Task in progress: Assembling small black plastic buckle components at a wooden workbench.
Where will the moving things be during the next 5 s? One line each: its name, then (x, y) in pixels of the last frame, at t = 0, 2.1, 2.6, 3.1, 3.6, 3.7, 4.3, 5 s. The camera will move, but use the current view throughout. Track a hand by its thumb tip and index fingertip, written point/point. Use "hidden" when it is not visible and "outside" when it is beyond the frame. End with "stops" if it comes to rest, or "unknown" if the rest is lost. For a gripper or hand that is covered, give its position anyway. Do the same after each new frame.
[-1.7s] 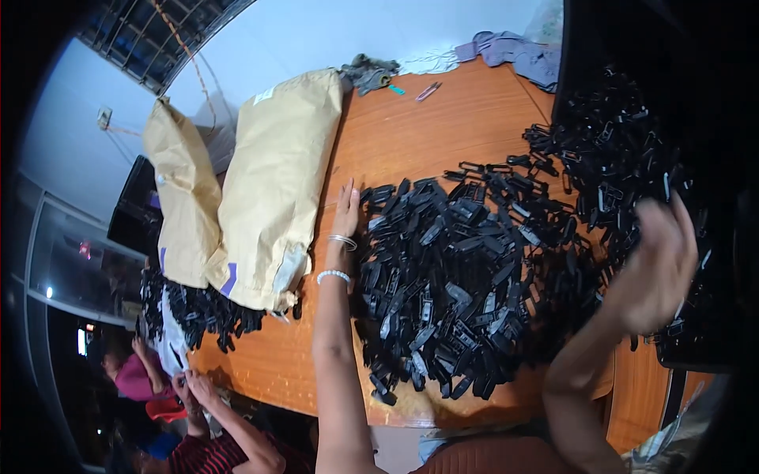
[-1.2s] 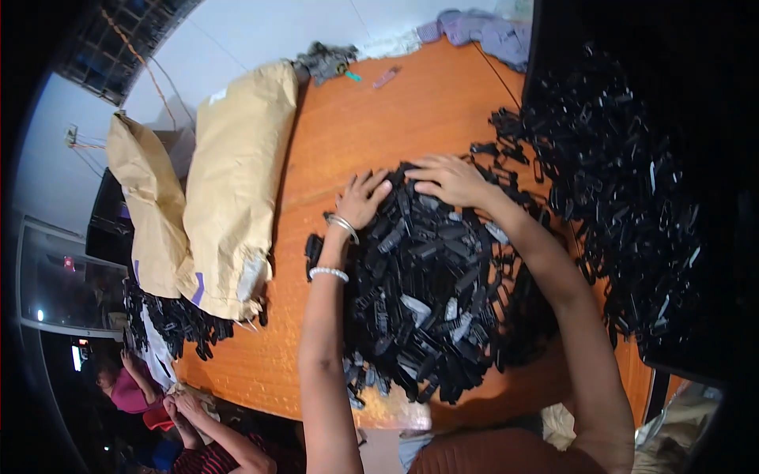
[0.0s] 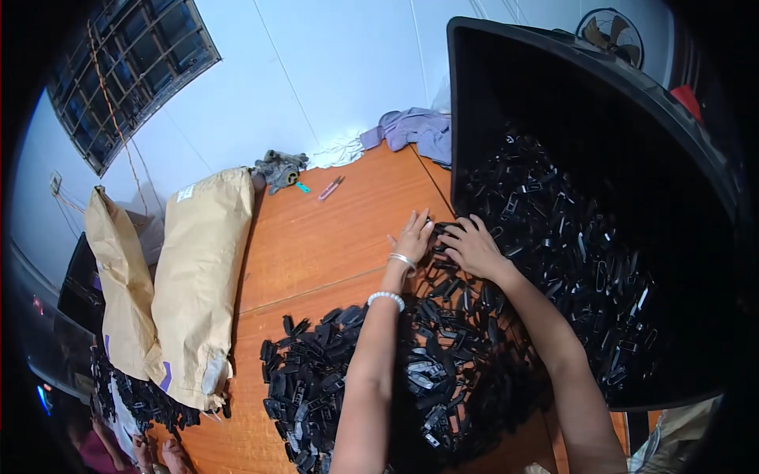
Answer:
large black plastic bin: (584, 213) (606, 228) (606, 218) (615, 226) (624, 259) stops
pile of black buckle loops: (460, 296) (495, 359) (495, 359) (495, 359) (495, 359) (495, 359) (495, 373) (508, 357)
left hand: (426, 227)/(420, 213) (440, 195)/(442, 187) (454, 190)/(450, 194) (446, 204)/(440, 205) (470, 255)/(456, 239) (474, 265)/(459, 250) (475, 339)/(463, 307) (414, 451)/(420, 437)
right hand: (445, 251)/(440, 238) (680, 375)/(682, 375) (687, 363)/(690, 364) (690, 369)/(689, 369) (632, 403)/(660, 396) (582, 404)/(609, 383) (546, 385)/(555, 363) (482, 440)/(480, 431)

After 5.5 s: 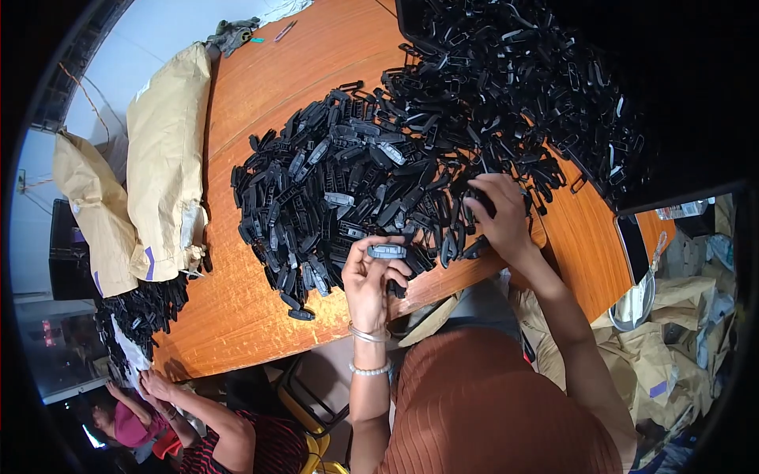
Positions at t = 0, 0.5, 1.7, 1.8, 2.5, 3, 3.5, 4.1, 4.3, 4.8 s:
open tan woven sack: (425, 320) (425, 320) (425, 320) (425, 320) (429, 317) (445, 334) (425, 337) stops
black buckle base: (385, 251) (408, 254) (430, 334) (437, 342) hidden hidden hidden hidden hidden hidden
black buckle loop: (479, 199) (416, 223) (443, 327) (449, 339) hidden hidden hidden hidden hidden hidden
black buckle base: hidden hidden (389, 268) (389, 268) (389, 268) (389, 268) (386, 272) (384, 298) (394, 308) (432, 323)
black buckle loop: hidden hidden (480, 251) (480, 251) (480, 251) (480, 251) (477, 253) (478, 288) (449, 297) (441, 321)
left hand: (386, 254)/(385, 238) (423, 262)/(406, 238) (435, 334)/(431, 317) (439, 343)/(438, 326) (422, 331)/(421, 310) (410, 341)/(398, 321) (392, 289)/(383, 287) (386, 302)/(382, 302) (404, 314)/(396, 304) (430, 334)/(423, 319)
right hand: (473, 201)/(476, 186) (432, 222)/(410, 210) (450, 336)/(439, 322) (455, 340)/(445, 329) (467, 301)/(463, 296) (480, 347)/(480, 339) (479, 258)/(486, 251) (470, 292)/(476, 270) (450, 307)/(440, 287) (450, 329)/(434, 311)

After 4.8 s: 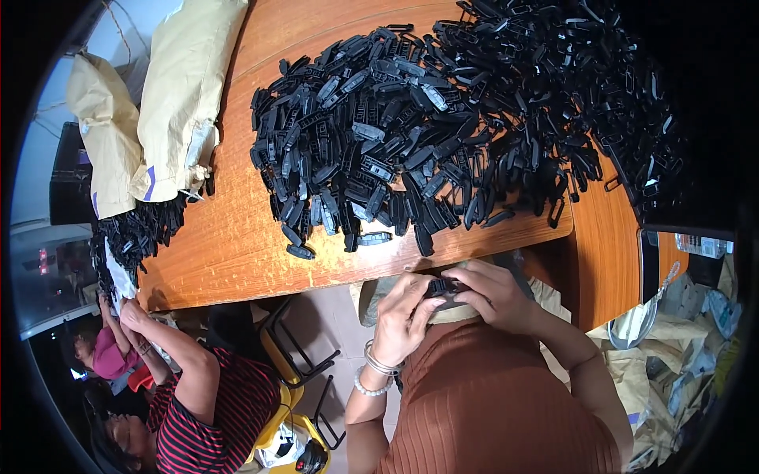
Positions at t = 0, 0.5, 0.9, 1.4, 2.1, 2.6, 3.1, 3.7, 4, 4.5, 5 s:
black buckle base: (423, 239) (423, 239) (423, 239) (420, 238) (443, 291) (449, 287) (440, 292) hidden hidden hidden hidden
black buckle loop: (499, 218) (499, 218) (499, 218) (497, 225) (468, 288) (462, 286) (449, 297) hidden hidden hidden hidden
black buckle base: (375, 238) (375, 238) (375, 238) (375, 238) (375, 238) (375, 238) (375, 238) (382, 238) (449, 280) (445, 289) (446, 287)
black buckle loop: hidden hidden hidden hidden hidden hidden hidden (499, 236) (475, 276) (460, 285) (457, 285)
left hand: (438, 298)/(434, 279) (445, 301)/(438, 283) (443, 296)/(446, 282) (426, 250)/(409, 248) (447, 301)/(441, 282) (455, 297)/(449, 282) (418, 285)/(434, 280) (384, 241)/(382, 253) (448, 290)/(440, 270) (446, 302)/(438, 287) (450, 289)/(448, 275)
right hand: (460, 297)/(448, 274) (463, 297)/(454, 275) (458, 302)/(453, 283) (497, 236)/(499, 222) (473, 297)/(459, 273) (461, 298)/(457, 277) (478, 280)/(472, 268) (498, 239)/(501, 226) (479, 284)/(467, 260) (471, 296)/(461, 276) (462, 296)/(456, 271)

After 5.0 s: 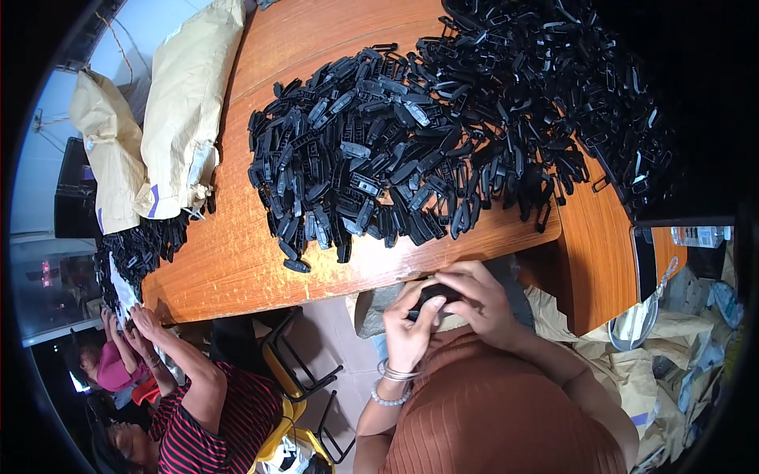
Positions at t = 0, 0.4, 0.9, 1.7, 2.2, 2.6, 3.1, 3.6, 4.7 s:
black buckle base: hidden hidden (351, 227) (440, 295) (439, 299) (437, 300) (438, 295) (442, 291) hidden
black buckle loop: (542, 217) (542, 217) (552, 219) (469, 278) (469, 292) (460, 298) (447, 294) (453, 292) hidden
left hand: (440, 296)/(438, 283) (409, 284)/(423, 282) (362, 222)/(350, 221) (441, 306)/(437, 286) (443, 310)/(437, 292) (441, 312)/(435, 292) (444, 304)/(436, 297) (431, 293)/(436, 278) (401, 228)/(384, 220)
right hand: (451, 303)/(444, 279) (453, 297)/(445, 290) (546, 221)/(551, 217) (479, 287)/(465, 256) (467, 308)/(454, 282) (465, 304)/(449, 285) (452, 307)/(448, 283) (459, 305)/(451, 281) (457, 221)/(446, 214)

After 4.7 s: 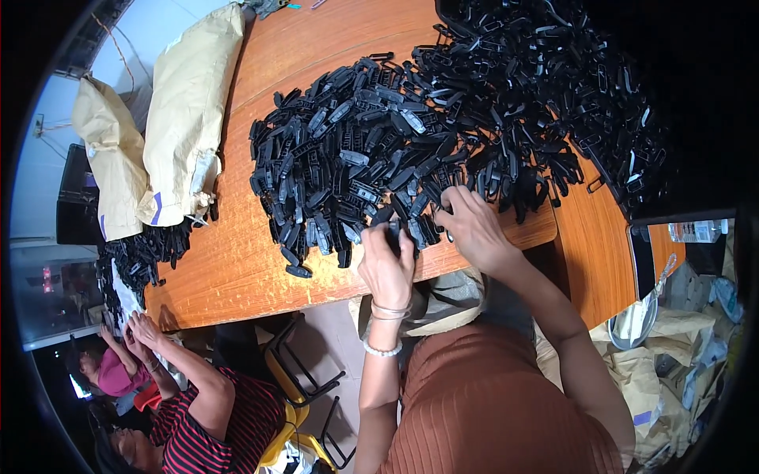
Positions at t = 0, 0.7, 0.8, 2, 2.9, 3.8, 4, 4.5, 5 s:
black buckle base: (389, 235) (428, 277) (431, 277) (434, 285) hidden hidden hidden hidden hidden
black buckle loop: (448, 216) (457, 247) (458, 249) (448, 279) hidden hidden hidden hidden hidden
black buckle base: hidden hidden hidden (408, 249) (407, 255) (431, 290) (430, 289) (432, 289) hidden
black buckle loop: hidden hidden hidden hidden (453, 222) (446, 287) (444, 286) (444, 291) hidden
left hand: (399, 233)/(382, 225) (443, 283)/(435, 266) (443, 283)/(434, 267) (438, 292)/(434, 273) (413, 260)/(399, 267) (436, 300)/(427, 281) (436, 300)/(428, 283) (440, 292)/(435, 273) (398, 258)/(408, 272)
right hand: (453, 225)/(442, 219) (460, 265)/(454, 235) (463, 266)/(455, 232) (455, 286)/(442, 270) (464, 227)/(462, 217) (462, 296)/(442, 273) (465, 298)/(445, 276) (457, 296)/(444, 276) (477, 234)/(469, 221)

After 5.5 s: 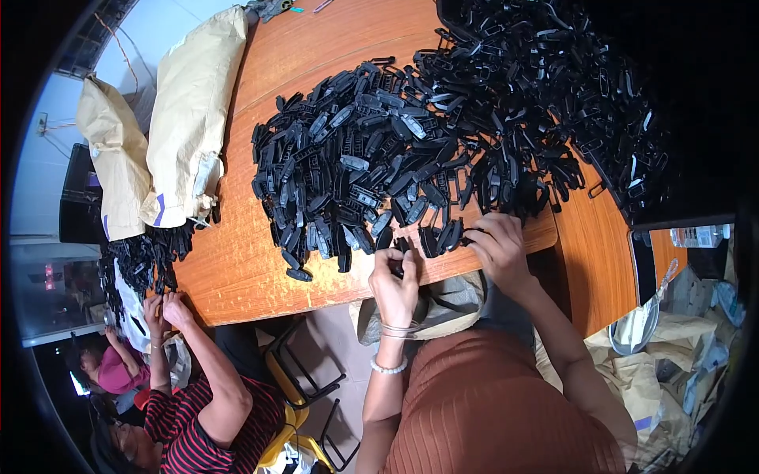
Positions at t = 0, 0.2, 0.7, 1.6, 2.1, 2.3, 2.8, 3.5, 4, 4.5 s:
black buckle base: (402, 249) (404, 257) (432, 286) (452, 286) (437, 301) hidden hidden hidden hidden hidden
black buckle loop: (472, 236) (470, 236) (480, 252) (461, 286) (449, 303) hidden hidden hidden hidden hidden
black buckle base: hidden hidden hidden hidden hidden hidden (420, 258) (447, 255) (449, 258) (451, 273)
black buckle loop: hidden hidden hidden hidden hidden hidden (461, 224) (462, 239) (476, 232) (472, 257)
left hand: (408, 253)/(400, 257) (409, 264)/(401, 264) (443, 294)/(432, 270) (454, 294)/(449, 283) (436, 302)/(444, 294) (425, 301)/(417, 294) (432, 250)/(421, 253) (454, 267)/(450, 251) (455, 266)/(452, 259) (452, 284)/(451, 268)
right hand: (475, 245)/(473, 235) (472, 244)/(472, 234) (476, 256)/(481, 249) (465, 298)/(456, 276) (462, 302)/(452, 293) (470, 268)/(467, 258) (466, 234)/(464, 223) (468, 247)/(468, 223) (486, 235)/(483, 219) (475, 265)/(467, 236)

